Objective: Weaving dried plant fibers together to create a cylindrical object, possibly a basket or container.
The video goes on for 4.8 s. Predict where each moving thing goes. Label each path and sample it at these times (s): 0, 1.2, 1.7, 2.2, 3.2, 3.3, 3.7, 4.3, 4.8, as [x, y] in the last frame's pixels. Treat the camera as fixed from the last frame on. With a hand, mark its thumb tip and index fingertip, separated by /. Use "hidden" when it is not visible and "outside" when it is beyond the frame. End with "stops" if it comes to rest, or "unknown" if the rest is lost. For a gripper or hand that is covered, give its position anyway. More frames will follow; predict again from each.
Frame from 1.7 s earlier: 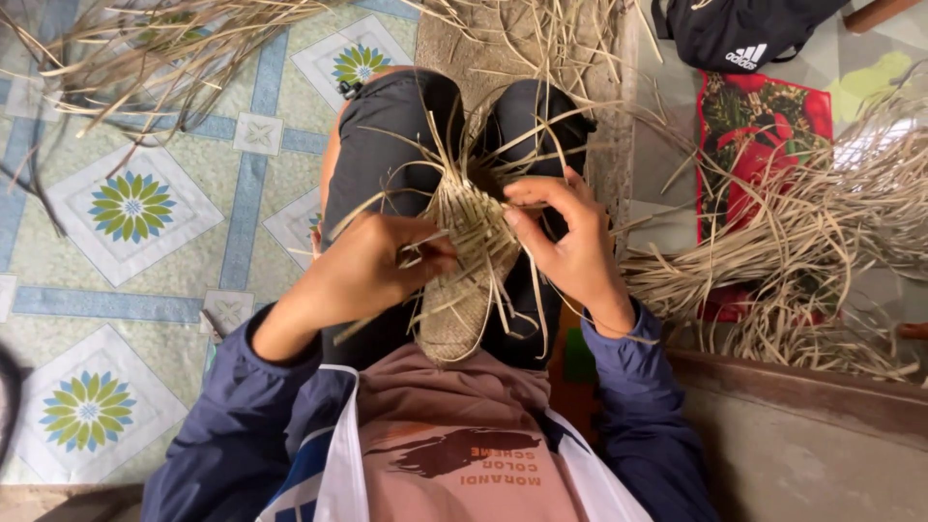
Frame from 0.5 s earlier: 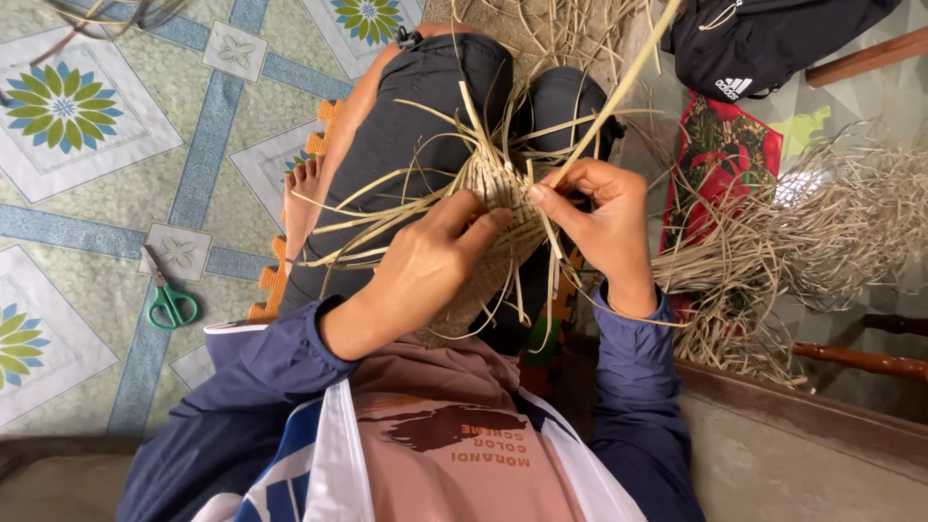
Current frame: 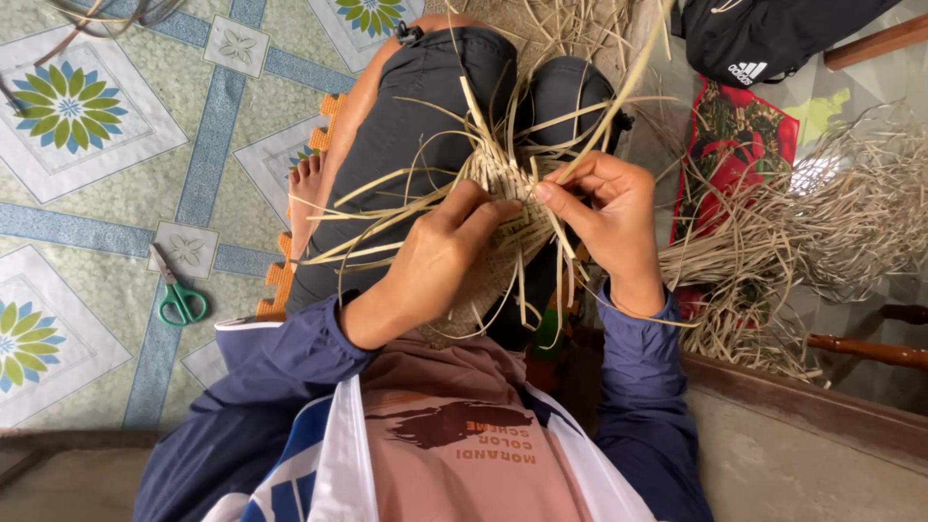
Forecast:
pink-handled metal weaving tool: hidden hidden hidden [416, 232] [483, 166] [485, 168] [487, 165] [496, 171] [495, 170]
left hand: [495, 214]/[518, 205] [515, 205]/[521, 203] [503, 206]/[527, 207] [491, 213]/[509, 207] [535, 188]/[525, 187] [535, 190]/[524, 189] [539, 192]/[519, 193] [546, 194]/[519, 204] [541, 195]/[518, 203]
right hand: [537, 190]/[550, 182] [562, 206]/[565, 208] [564, 200]/[562, 198] [561, 192]/[560, 195] [556, 195]/[557, 198] [555, 193]/[557, 196] [555, 198]/[555, 203] [560, 206]/[572, 199] [558, 201]/[581, 196]

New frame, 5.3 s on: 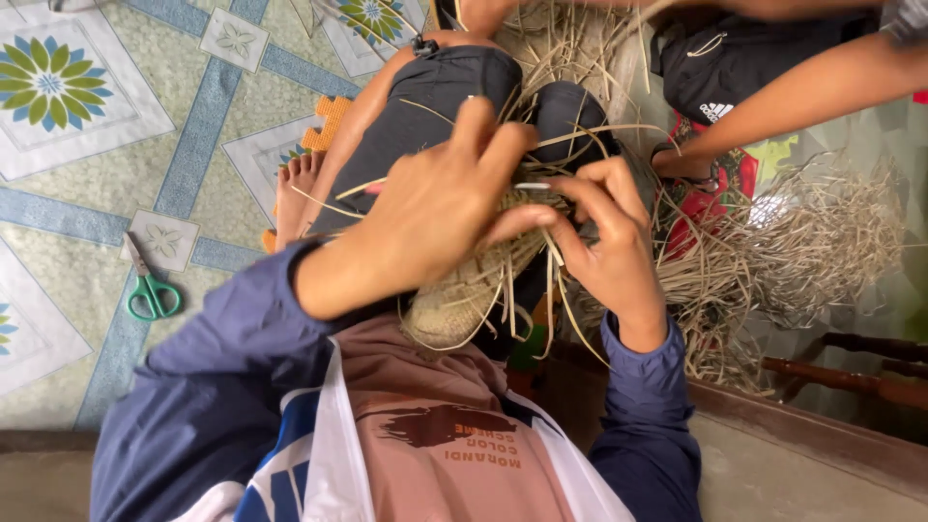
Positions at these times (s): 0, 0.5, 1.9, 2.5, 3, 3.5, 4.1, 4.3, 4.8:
cylindrical woven straw basket: [471, 276] [493, 262] [502, 269] [504, 263] [495, 261] [493, 269] [481, 279] [472, 272] [469, 271]
pink-handled metal weaving tool: [457, 186] [416, 268] [439, 246] [438, 246] [435, 245] [432, 246] [456, 222] [455, 190] [459, 188]
left hand: [544, 216]/[519, 156] [491, 238]/[506, 232] [494, 228]/[514, 227] [502, 228]/[516, 231] [497, 227]/[518, 227] [497, 234]/[516, 230] [517, 223]/[516, 200] [514, 204]/[507, 195] [514, 200]/[515, 195]
right hand: [542, 213]/[548, 184] [534, 211]/[524, 211] [561, 248]/[573, 226] [683, 193]/[640, 151] [552, 224]/[558, 243] [551, 220]/[556, 238] [549, 203]/[557, 223] [542, 205]/[552, 221] [527, 222]/[541, 219]

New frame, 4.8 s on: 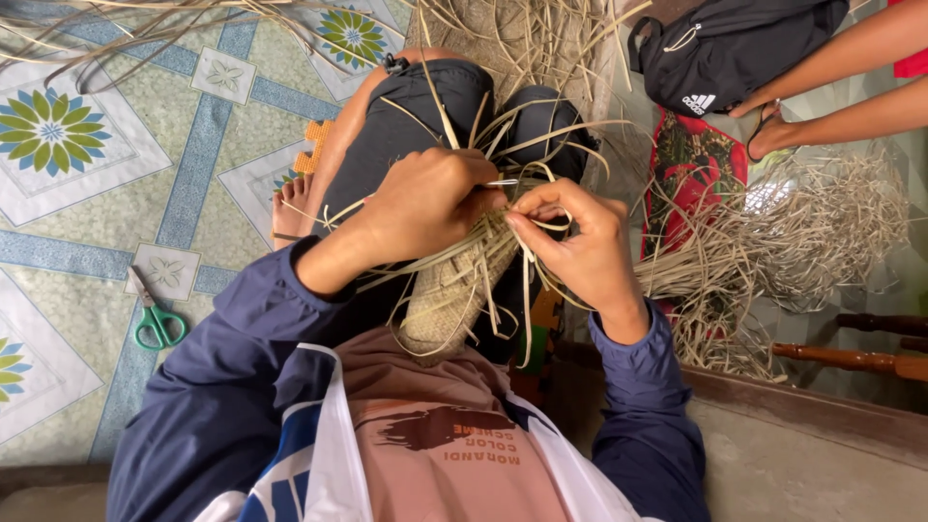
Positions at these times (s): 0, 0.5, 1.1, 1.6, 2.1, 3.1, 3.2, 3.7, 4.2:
pink-handled metal weaving tool: [442, 190] [448, 194] [446, 194] [441, 192] [446, 193] [441, 197] [443, 196] [446, 194] [378, 255]
left hand: [496, 198]/[498, 192] [502, 204]/[508, 197] [499, 207]/[496, 206] [494, 207]/[495, 199] [491, 209]/[490, 203] [486, 205]/[499, 172] [485, 205]/[497, 180] [486, 200]/[494, 177] [437, 259]/[436, 244]
right hand: [511, 218]/[524, 213] [513, 217]/[518, 215] [516, 212]/[527, 207] [512, 213]/[530, 204] [512, 210]/[521, 206] [418, 296]/[415, 301] [396, 314]/[393, 319] [391, 355]/[397, 340] [501, 212]/[505, 202]

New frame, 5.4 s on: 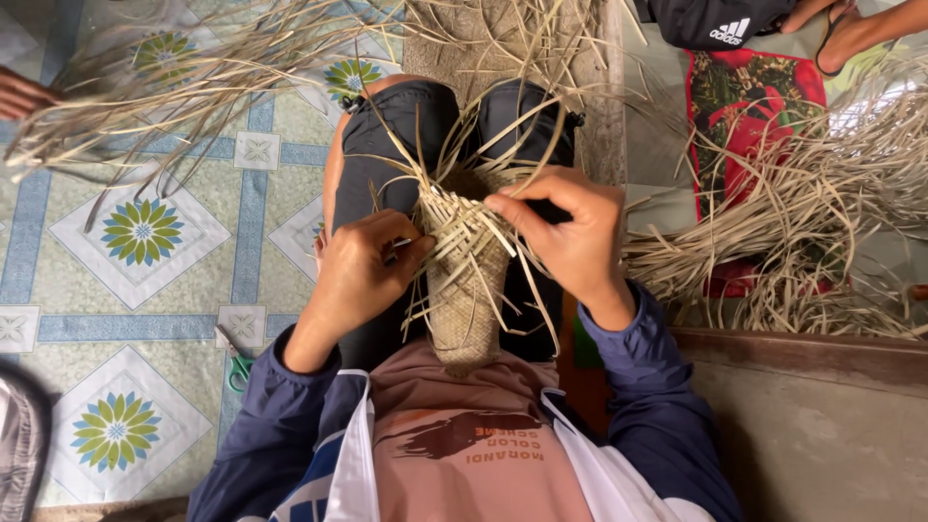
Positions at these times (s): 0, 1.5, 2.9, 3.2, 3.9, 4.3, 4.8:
cylindrical woven straw basket: [467, 273] [458, 284] [449, 275] [445, 276] [444, 281] [435, 291] [437, 297]
left hand: [428, 244]/[416, 256] [448, 250]/[446, 244] [434, 236]/[441, 234] [440, 231]/[448, 229] [449, 229]/[454, 226] [448, 221]/[455, 220] [455, 235]/[468, 234]
right hand: [490, 201]/[503, 202] [472, 232]/[481, 216] [518, 198]/[509, 206] [532, 239]/[534, 241] [551, 239]/[551, 240] [482, 228]/[485, 220] [491, 220]/[486, 222]

